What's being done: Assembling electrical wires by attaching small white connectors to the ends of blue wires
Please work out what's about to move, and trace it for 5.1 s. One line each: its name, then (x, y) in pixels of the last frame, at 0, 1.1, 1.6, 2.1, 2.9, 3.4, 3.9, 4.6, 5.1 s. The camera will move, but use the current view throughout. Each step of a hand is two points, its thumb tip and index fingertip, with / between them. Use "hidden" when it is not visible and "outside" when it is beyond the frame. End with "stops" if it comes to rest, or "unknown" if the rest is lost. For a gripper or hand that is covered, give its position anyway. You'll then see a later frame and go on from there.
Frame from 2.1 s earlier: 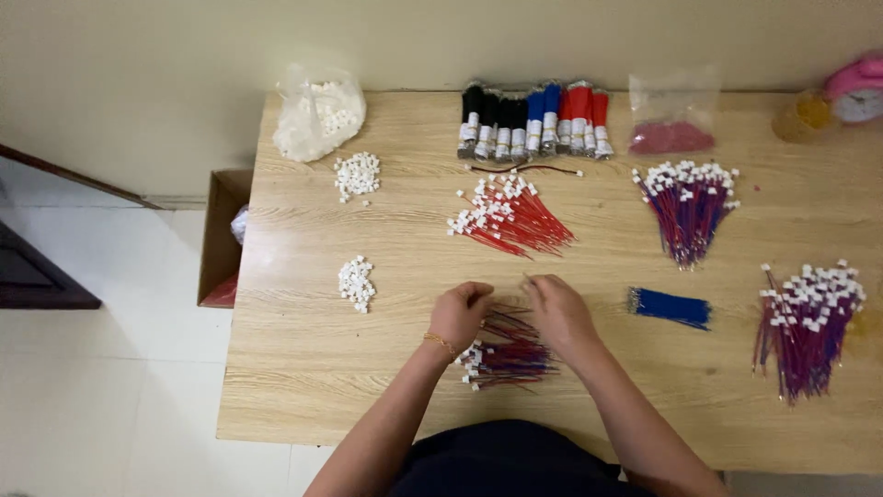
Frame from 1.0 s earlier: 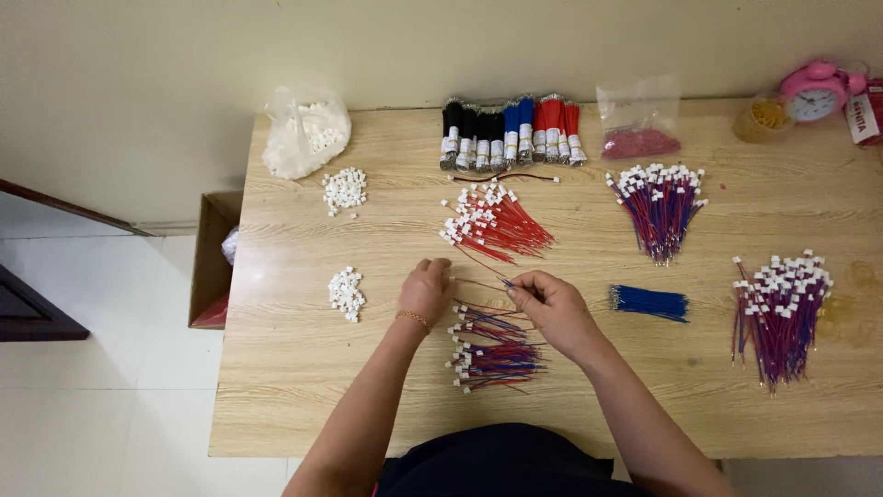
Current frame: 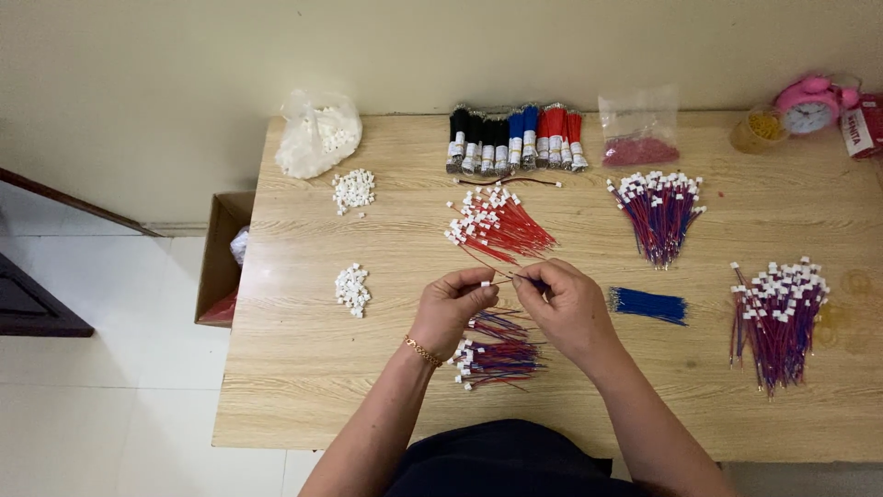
few blue wires: (527, 282) (521, 287) (519, 287) (523, 283) (515, 295) (542, 275) (523, 283) (515, 297) (522, 305)
red wire with white connector: (479, 258) (479, 258) (479, 258) (479, 258) (479, 258) (479, 258) (481, 258) (497, 298) (506, 310)
left hand: (494, 292)/(490, 275) (490, 288)/(492, 275) (488, 285)/(491, 272) (489, 287)/(493, 274) (494, 299)/(496, 290) (456, 257)/(457, 251) (454, 256)/(452, 257) (486, 292)/(492, 278) (492, 301)/(497, 290)
right hand: (517, 281)/(518, 280) (514, 288)/(518, 292) (510, 289)/(514, 289) (512, 288)/(515, 288) (503, 298)/(508, 301) (543, 281)/(544, 278) (517, 285)/(518, 282) (511, 301)/(514, 303) (517, 307)/(524, 314)

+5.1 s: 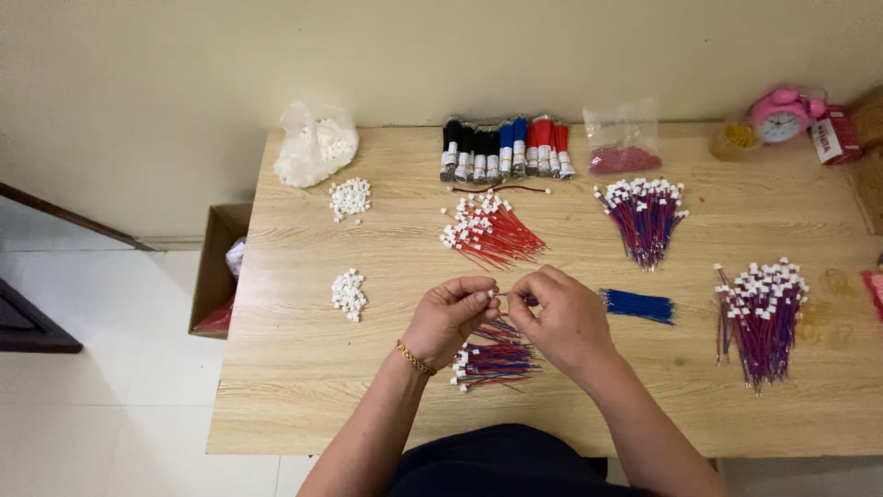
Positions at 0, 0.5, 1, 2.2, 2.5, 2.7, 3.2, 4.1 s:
bunch of blue wires: hidden hidden hidden hidden hidden hidden (630, 286) (696, 278)
red wire with white connector: (501, 294) (507, 286) (510, 277) hidden hidden hidden hidden hidden
left hand: (487, 296)/(492, 286) (490, 293)/(495, 284) (492, 291)/(496, 281) (494, 340)/(490, 311) (498, 355)/(489, 321) (500, 360)/(490, 325) (498, 359)/(494, 328) (522, 358)/(529, 329)
right hand: (512, 297)/(518, 304) (506, 293)/(512, 299) (503, 289)/(512, 290) (625, 304)/(628, 299) (616, 304)/(619, 296) (616, 302)/(621, 296) (635, 288)/(635, 275) (698, 269)/(693, 265)

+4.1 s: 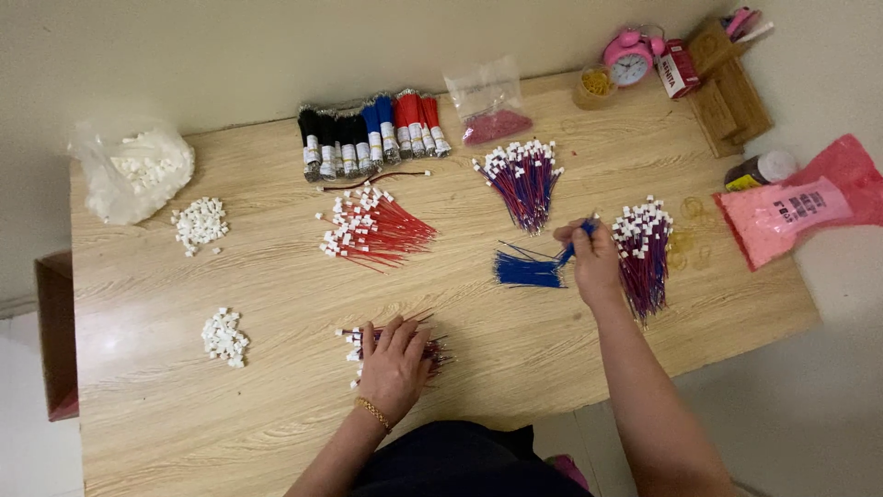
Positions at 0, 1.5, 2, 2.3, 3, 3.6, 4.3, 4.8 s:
bunch of blue wires: (577, 239) (483, 262) (445, 288) (438, 279) (385, 280) (401, 298) (403, 303) (395, 302)
red wire with white connector: hidden hidden hidden (347, 252) (359, 285) (376, 309) (382, 309) (374, 310)
left hand: (428, 361)/(428, 330) (450, 246)/(443, 214) (328, 275)/(326, 265) (339, 259)/(338, 251) (357, 295)/(354, 284) (375, 314)/(376, 309) (382, 312)/(385, 306) (378, 313)/(373, 295)
right hand: (577, 230)/(572, 227) (484, 269)/(477, 273) (443, 293)/(439, 300) (433, 283)/(432, 297) (376, 289)/(371, 282) (387, 307)/(386, 308) (383, 314)/(385, 307) (392, 308)/(391, 297)

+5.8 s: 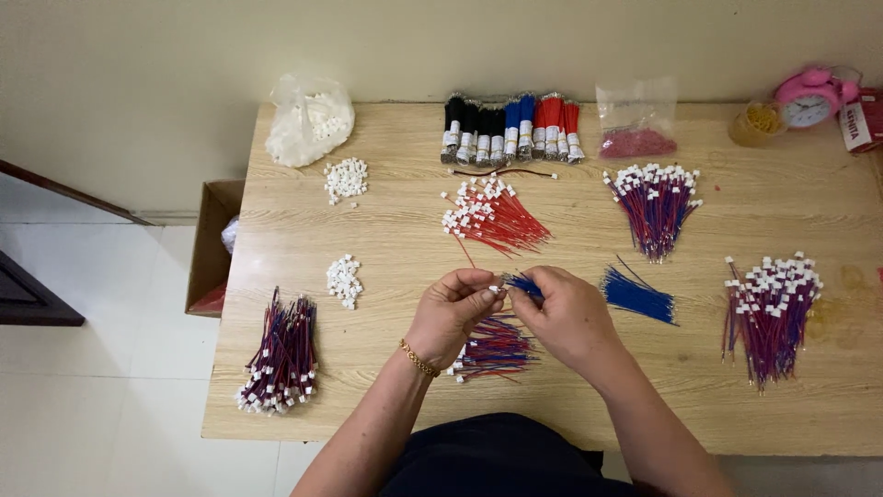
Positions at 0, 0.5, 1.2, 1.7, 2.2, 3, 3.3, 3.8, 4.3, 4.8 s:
bunch of blue wires: (526, 287) (519, 289) (553, 259) (537, 255) (516, 279) (528, 287) (527, 288) (523, 288) (516, 288) (550, 262)
red wire with white connector: (465, 251) (465, 251) (465, 251) (439, 234) (493, 278) (496, 290) (496, 290) (494, 290) (494, 289) (496, 300)
left hand: (493, 293)/(491, 276) (498, 299)/(496, 285) (452, 229)/(445, 216) (442, 238)/(440, 230) (493, 282)/(492, 277) (487, 292)/(484, 272) (487, 294)/(485, 272) (489, 294)/(484, 277) (489, 294)/(485, 280) (478, 302)/(481, 291)
right hand: (511, 292)/(519, 290) (505, 298)/(514, 298) (547, 261)/(547, 272) (522, 258)/(528, 272) (504, 284)/(506, 286) (512, 291)/(516, 287) (510, 291)/(516, 286) (506, 290)/(516, 287) (497, 290)/(506, 290) (540, 268)/(535, 273)

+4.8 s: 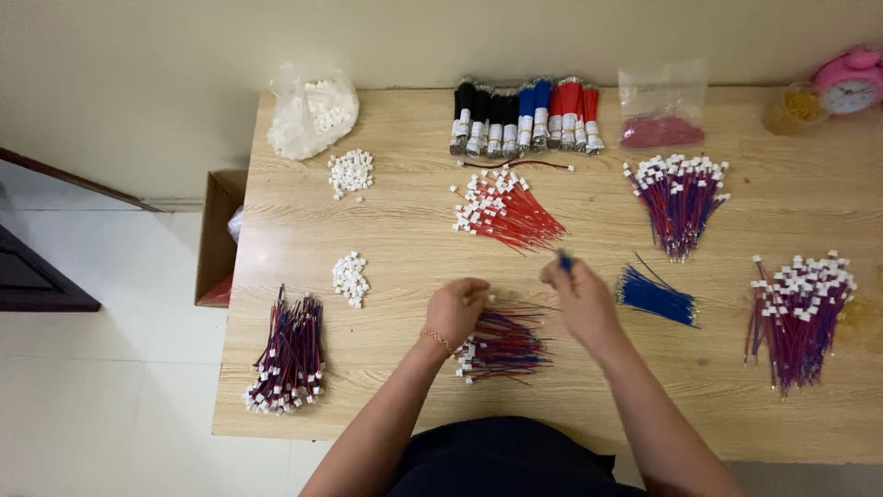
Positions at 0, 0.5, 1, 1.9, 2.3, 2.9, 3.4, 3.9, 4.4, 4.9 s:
bunch of blue wires: (566, 264) (552, 267) (514, 300) (524, 305) (515, 302) (514, 295) (515, 295) (520, 293) (513, 298) (573, 260)
red wire with white connector: hidden (485, 240) (464, 266) (497, 296) (494, 293) (494, 294) (496, 291) (494, 291) (496, 295) (495, 301)
left hand: (488, 300)/(492, 288) (474, 239)/(473, 236) (451, 275)/(453, 269) (481, 302)/(485, 293) (484, 301)/(486, 284) (485, 299)/(487, 283) (485, 299)/(487, 283) (485, 297)/(487, 281) (492, 302)/(490, 287) (467, 274)/(463, 271)
right hand: (555, 270)/(549, 274) (544, 268)/(541, 282) (505, 307)/(511, 305) (508, 312)/(512, 306) (504, 309)/(508, 296) (504, 305)/(516, 297) (507, 306)/(515, 295) (504, 299)/(512, 298) (501, 306)/(510, 298) (564, 265)/(555, 269)

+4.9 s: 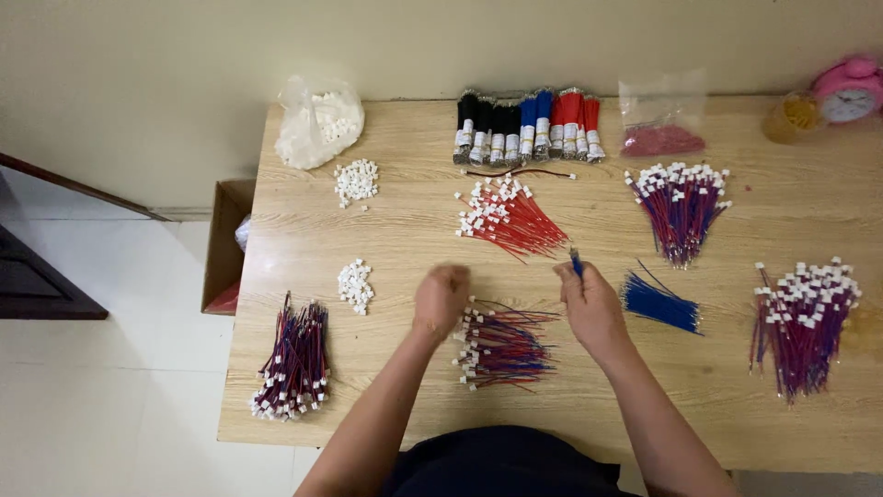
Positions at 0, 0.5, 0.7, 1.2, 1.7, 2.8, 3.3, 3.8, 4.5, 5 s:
bunch of blue wires: (577, 265) (552, 269) (542, 273) (536, 292) (537, 297) (529, 294) (522, 300) (591, 257) (557, 268) (552, 278)
red wire with white connector: hidden (482, 243) (476, 254) (508, 284) (506, 294) (506, 289) (505, 297) (505, 308) hidden hidden
left hand: (472, 280)/(468, 277) (460, 242)/(457, 237) (456, 257)/(453, 246) (506, 292)/(507, 282) (493, 299)/(499, 288) (497, 293)/(504, 284) (499, 301)/(505, 294) (466, 274)/(463, 265) (469, 240)/(464, 238) (467, 253)/(472, 249)
right hand: (568, 269)/(558, 274) (539, 272)/(538, 279) (526, 274)/(528, 281) (522, 299)/(525, 295) (519, 301)/(526, 297) (512, 298)/(523, 295) (506, 299)/(516, 297) (580, 261)/(570, 266) (549, 269)/(546, 280) (543, 282)/(543, 290)

